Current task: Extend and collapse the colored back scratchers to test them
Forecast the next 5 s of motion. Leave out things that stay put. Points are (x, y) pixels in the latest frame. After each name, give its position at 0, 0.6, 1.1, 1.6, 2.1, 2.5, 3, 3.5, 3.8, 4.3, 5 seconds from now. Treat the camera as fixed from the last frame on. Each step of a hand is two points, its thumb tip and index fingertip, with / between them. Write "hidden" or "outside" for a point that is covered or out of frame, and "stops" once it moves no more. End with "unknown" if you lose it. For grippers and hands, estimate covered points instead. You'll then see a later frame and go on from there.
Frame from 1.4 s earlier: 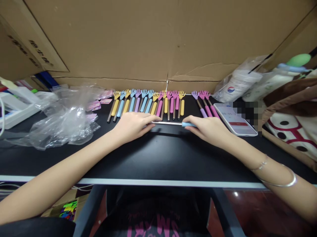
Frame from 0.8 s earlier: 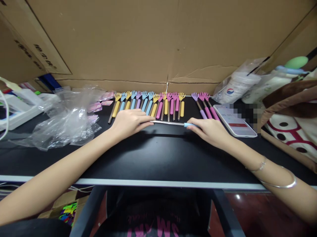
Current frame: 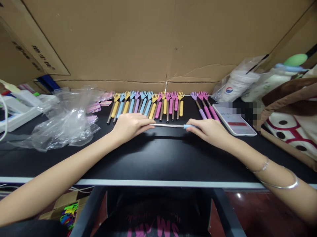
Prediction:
left hand: (154, 127)/(153, 124) (156, 128)/(155, 127) (155, 127)/(155, 124) (157, 129)/(155, 126) (159, 131)/(158, 132) (158, 130)/(158, 130) (158, 128)/(156, 127) (158, 128)/(156, 125) (158, 128)/(155, 127) (159, 131)/(159, 134) (154, 124)/(153, 123)
right hand: (187, 127)/(188, 130) (187, 128)/(190, 127) (184, 131)/(187, 138) (184, 130)/(187, 136) (187, 130)/(190, 128) (187, 129)/(188, 126) (186, 129)/(187, 129) (185, 129)/(188, 131) (185, 129)/(186, 130) (191, 120)/(196, 123) (193, 117)/(200, 124)

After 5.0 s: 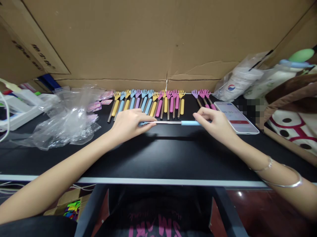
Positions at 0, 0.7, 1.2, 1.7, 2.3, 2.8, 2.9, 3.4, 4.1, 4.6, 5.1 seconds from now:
blue telescopic back scratcher: (174, 122) (171, 124) (173, 126) (173, 124) (171, 127) (172, 127) (173, 127) (172, 125) (172, 130) (172, 129) (172, 125)
left hand: (155, 122)/(154, 122) (153, 123)/(151, 118) (156, 128)/(155, 130) (156, 125)/(154, 123) (157, 125)/(155, 121) (157, 128)/(156, 125) (159, 128)/(157, 128) (157, 126)/(156, 124) (159, 129)/(158, 125) (159, 130)/(158, 129) (160, 126)/(157, 125)
right hand: (194, 115)/(201, 122) (186, 125)/(194, 126) (187, 126)/(197, 126) (188, 124)/(197, 125) (184, 127)/(191, 131) (186, 127)/(193, 128) (187, 126)/(194, 128) (187, 126)/(192, 126) (186, 129)/(189, 140) (185, 129)/(188, 131) (186, 124)/(189, 125)

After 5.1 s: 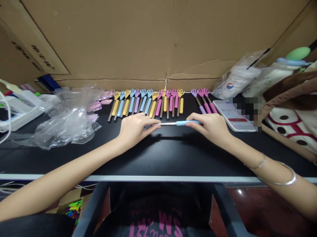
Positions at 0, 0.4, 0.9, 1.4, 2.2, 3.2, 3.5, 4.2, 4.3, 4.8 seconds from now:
left hand: (159, 124)/(157, 123) (161, 129)/(160, 124) (151, 116)/(151, 113) (151, 119)/(150, 117) (152, 120)/(152, 119) (157, 125)/(157, 124) (155, 122)/(155, 121) (159, 129)/(158, 130) (159, 130)/(158, 132) (158, 128)/(158, 127)
right hand: (185, 122)/(188, 124) (186, 126)/(190, 136) (187, 123)/(189, 123) (189, 122)/(189, 123) (186, 124)/(191, 134) (188, 125)/(191, 125) (187, 125)/(191, 133) (186, 128)/(192, 127) stops

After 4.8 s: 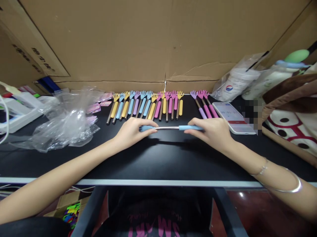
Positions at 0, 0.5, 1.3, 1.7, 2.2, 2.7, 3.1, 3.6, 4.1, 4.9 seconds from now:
blue telescopic back scratcher: (171, 128) (171, 130) (171, 127) (170, 120) (169, 123) (169, 124) (170, 123) stops
left hand: (157, 130)/(156, 129) (156, 130)/(157, 127) (154, 128)/(155, 127) (150, 119)/(149, 118) (152, 121)/(150, 123) (152, 120)/(150, 123) (151, 120)/(151, 123) (151, 122)/(151, 124) (152, 121)/(151, 123) (150, 121)/(148, 121)
right hand: (185, 131)/(190, 128) (181, 131)/(186, 137) (185, 128)/(186, 125) (188, 122)/(190, 120) (186, 123)/(188, 123) (186, 123)/(187, 125) (187, 122)/(187, 125) (188, 122)/(188, 125) (188, 124)/(189, 124) (189, 123)/(192, 123)

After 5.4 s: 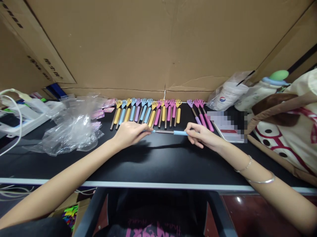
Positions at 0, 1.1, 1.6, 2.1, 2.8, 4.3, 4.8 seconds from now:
blue telescopic back scratcher: (169, 132) (171, 127) (169, 125) (170, 127) stops
left hand: (151, 132)/(148, 131) (154, 126)/(151, 127) (153, 125)/(149, 127) (153, 125)/(151, 125) (153, 126)/(151, 126) (153, 126)/(148, 126) (153, 127)/(149, 127)
right hand: (185, 131)/(189, 133) (185, 132)/(189, 129) (185, 127)/(186, 124) (184, 128)/(184, 128) (183, 129)/(184, 130) (185, 128)/(187, 129) (186, 128)/(189, 130)

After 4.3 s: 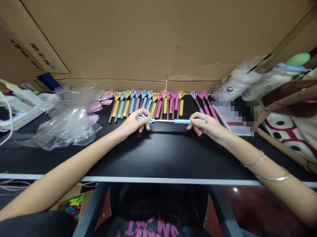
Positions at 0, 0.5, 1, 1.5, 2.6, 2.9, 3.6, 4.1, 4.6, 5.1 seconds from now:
left hand: (154, 118)/(149, 118) (155, 119)/(150, 119) (153, 124)/(154, 125) (154, 120)/(151, 121) (155, 118)/(153, 119) (154, 122)/(154, 119) (155, 123)/(150, 122) stops
right hand: (190, 120)/(191, 121) (191, 119)/(194, 122) (192, 119)/(197, 123) (190, 121)/(193, 124) (190, 123)/(189, 122) (189, 122)/(190, 122) (189, 128)/(189, 123) (189, 128)/(189, 127) (187, 128)/(188, 131) (186, 127)/(187, 131)

